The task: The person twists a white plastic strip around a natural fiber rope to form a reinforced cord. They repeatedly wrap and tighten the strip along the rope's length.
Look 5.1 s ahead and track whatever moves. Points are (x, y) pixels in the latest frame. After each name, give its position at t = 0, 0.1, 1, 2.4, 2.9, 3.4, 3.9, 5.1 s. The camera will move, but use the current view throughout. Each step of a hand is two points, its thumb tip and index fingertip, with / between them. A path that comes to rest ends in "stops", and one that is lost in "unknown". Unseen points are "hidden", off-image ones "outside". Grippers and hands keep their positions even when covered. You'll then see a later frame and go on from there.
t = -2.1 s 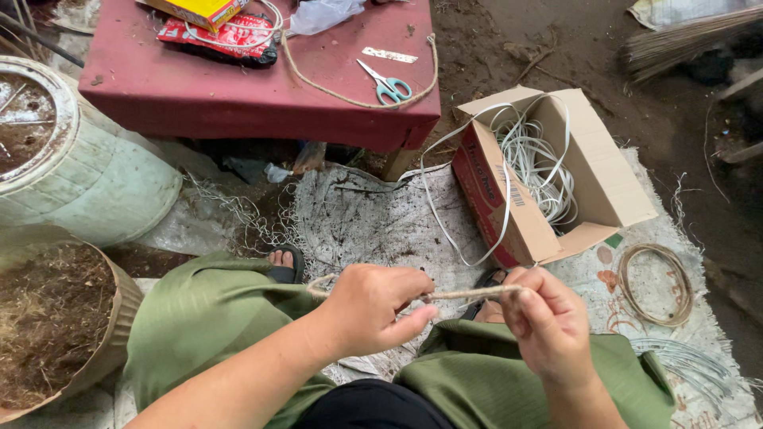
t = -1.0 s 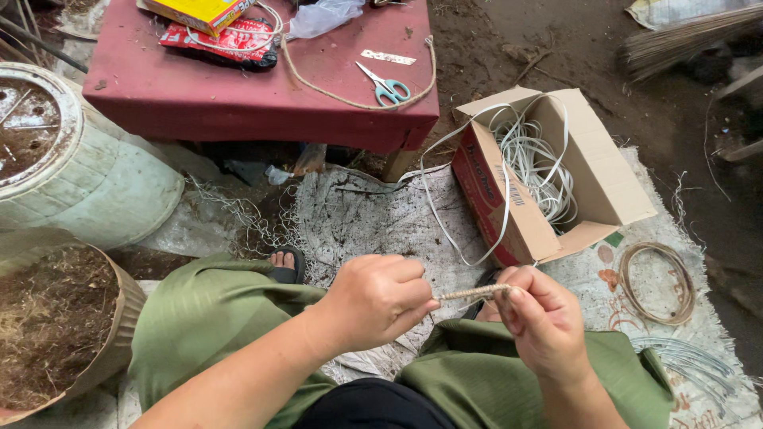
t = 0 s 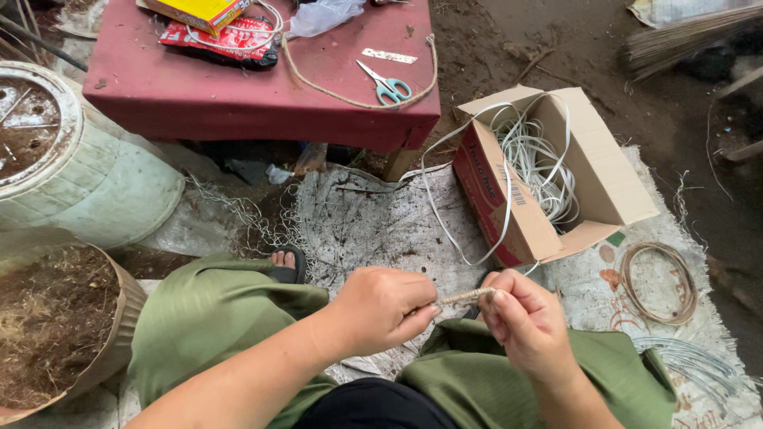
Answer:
tan fiber rope twisted with white strip: (451, 300) (448, 305) (449, 313) (449, 306) (452, 310) (447, 316) (447, 306) (433, 300)
left hand: (438, 313)/(425, 305) (443, 322)/(432, 310) (444, 326)/(431, 320) (441, 317)/(425, 314) (445, 322)/(426, 320) (446, 328)/(426, 332) (442, 317)/(428, 320) (426, 296)/(420, 309)
right hand: (499, 293)/(498, 309) (493, 299)/(490, 316) (471, 309)/(474, 329) (475, 304)/(474, 322) (471, 309)/(470, 324) (457, 318)/(457, 337) (464, 303)/(462, 319) (445, 309)/(446, 299)

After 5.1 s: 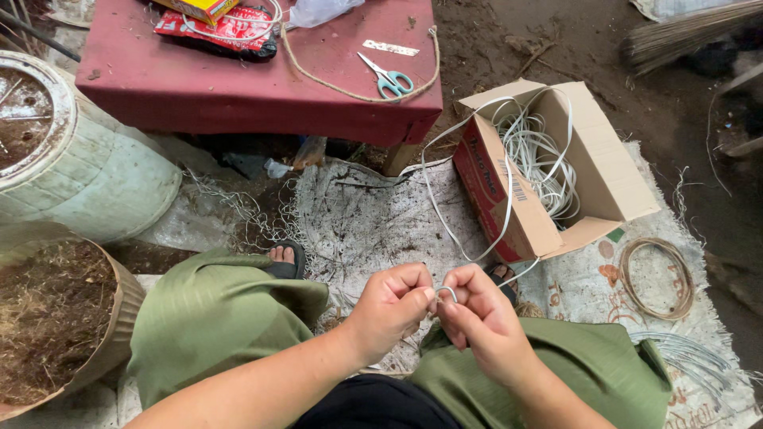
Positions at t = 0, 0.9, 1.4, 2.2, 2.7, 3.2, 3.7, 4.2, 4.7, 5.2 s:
tan fiber rope twisted with white strip: (436, 297) (448, 315) (442, 299) (447, 309) (445, 290) (446, 316) (439, 288) (451, 312) (448, 294) (449, 309)
left hand: (429, 292)/(423, 306) (440, 329)/(428, 329) (437, 295)/(432, 295) (441, 320)/(435, 317) (441, 295)/(428, 296) (441, 326)/(425, 322) (435, 289)/(427, 300) (443, 326)/(426, 323) (441, 299)/(435, 309) (448, 323)/(427, 318)
right hand: (449, 306)/(449, 295) (459, 312)/(466, 307) (451, 320)/(454, 313) (457, 305)/(466, 302) (456, 304)/(463, 305) (464, 293)/(466, 293) (452, 309)/(452, 309) (465, 308)/(471, 307) (454, 305)/(454, 312) (465, 304)/(471, 307)

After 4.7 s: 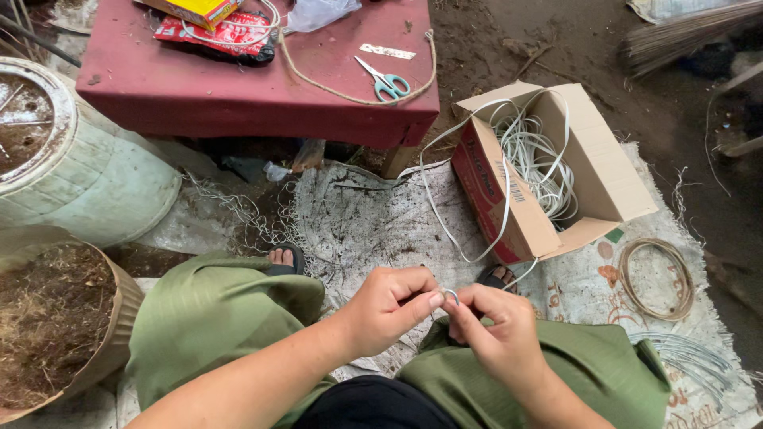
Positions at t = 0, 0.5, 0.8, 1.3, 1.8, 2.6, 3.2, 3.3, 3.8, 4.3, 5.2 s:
tan fiber rope twisted with white strip: (444, 294) (445, 309) (437, 280) (441, 296) (439, 283) (437, 296) (445, 310) (445, 312) (442, 284) (440, 271) (438, 278)
left hand: (437, 299)/(430, 310) (444, 323)/(423, 319) (432, 283)/(414, 293) (442, 311)/(430, 321) (434, 286)/(419, 295) (439, 310)/(411, 315) (437, 319)/(426, 312) (435, 322)/(425, 314) (431, 301)/(423, 289) (427, 278)/(412, 279) (431, 286)/(417, 285)
right hand: (450, 305)/(451, 312) (461, 305)/(466, 307) (455, 307)/(453, 307) (452, 298)/(451, 301) (447, 314)/(449, 311) (469, 291)/(467, 272) (452, 315)/(458, 330) (453, 315)/(459, 331) (561, 268)/(554, 287) (566, 267)/(562, 287) (535, 268)/(529, 287)

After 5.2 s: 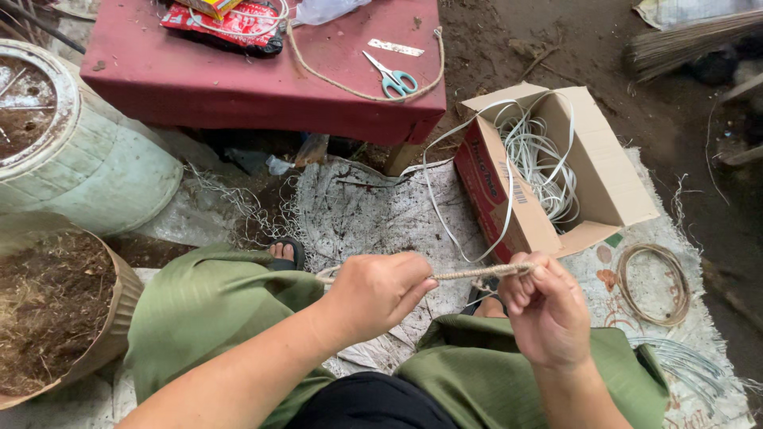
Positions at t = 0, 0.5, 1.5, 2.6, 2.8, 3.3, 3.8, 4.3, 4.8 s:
tan fiber rope twisted with white strip: (444, 276) (450, 283) (448, 295) (446, 304) (451, 306) (445, 301) (448, 303) (450, 297) (443, 299)
left hand: (437, 284)/(422, 283) (436, 290)/(420, 291) (442, 305)/(426, 305) (442, 313)/(427, 307) (445, 315)/(422, 318) (437, 318)/(421, 308) (443, 313)/(425, 311) (440, 308)/(432, 314) (444, 298)/(420, 325)
right hand: (540, 270)/(533, 288) (535, 273)/(528, 293) (488, 289)/(486, 310) (472, 297)/(471, 319) (467, 305)/(466, 328) (463, 295)/(463, 315) (464, 298)/(460, 319) (469, 292)/(467, 314) (452, 312)/(458, 329)

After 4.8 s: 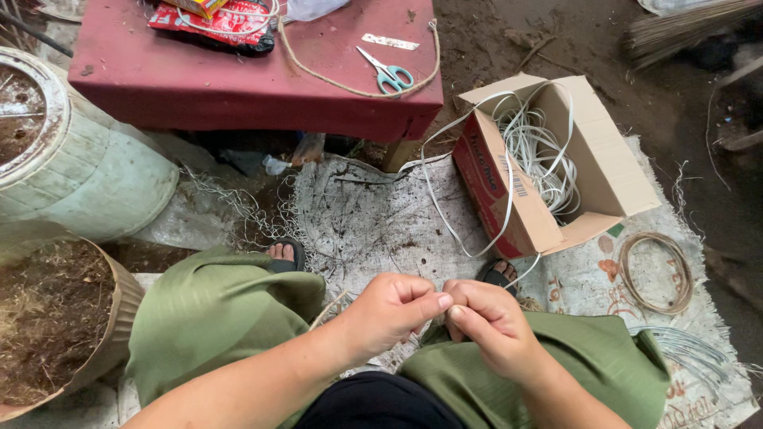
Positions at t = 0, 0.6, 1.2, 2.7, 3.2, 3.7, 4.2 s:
left hand: (445, 298)/(423, 325) (432, 289)/(424, 311) (420, 282)/(415, 311) (431, 298)/(427, 314) (443, 315)/(431, 314) (439, 294)/(430, 315) (433, 287)/(420, 295)
right hand: (455, 312)/(461, 329) (455, 305)/(444, 297) (447, 306)/(446, 312) (441, 318)/(451, 316) (459, 300)/(469, 303) (450, 300)/(448, 309) (448, 313)/(458, 312)

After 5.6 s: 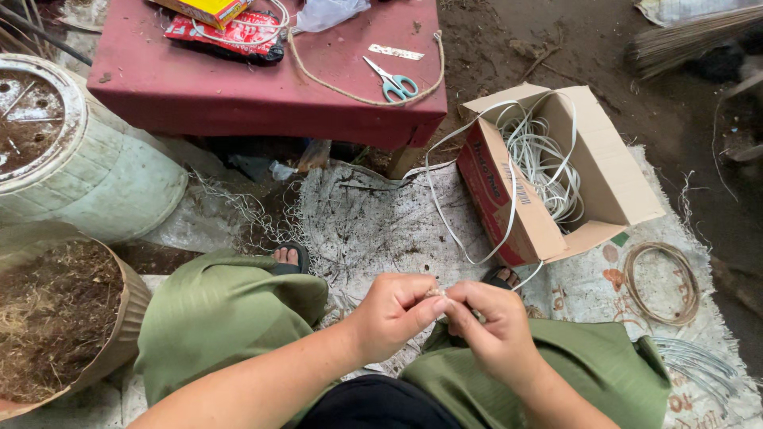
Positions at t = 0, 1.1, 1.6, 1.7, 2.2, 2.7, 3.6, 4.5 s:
tan fiber rope twisted with white strip: (438, 293) (450, 303) (447, 305) (448, 303) (454, 300) (447, 277) (452, 290) (453, 287)
left hand: (444, 303)/(423, 318) (448, 307)/(432, 311) (444, 307)/(428, 312) (444, 305)/(429, 310) (453, 305)/(433, 305) (431, 284)/(418, 286) (442, 305)/(434, 299) (436, 300)/(419, 302)
right hand: (447, 305)/(446, 314) (461, 309)/(463, 298) (457, 313)/(455, 304) (458, 311)/(458, 304) (459, 309)/(450, 313) (519, 274)/(514, 293) (508, 281)/(503, 297) (495, 279)/(493, 295)

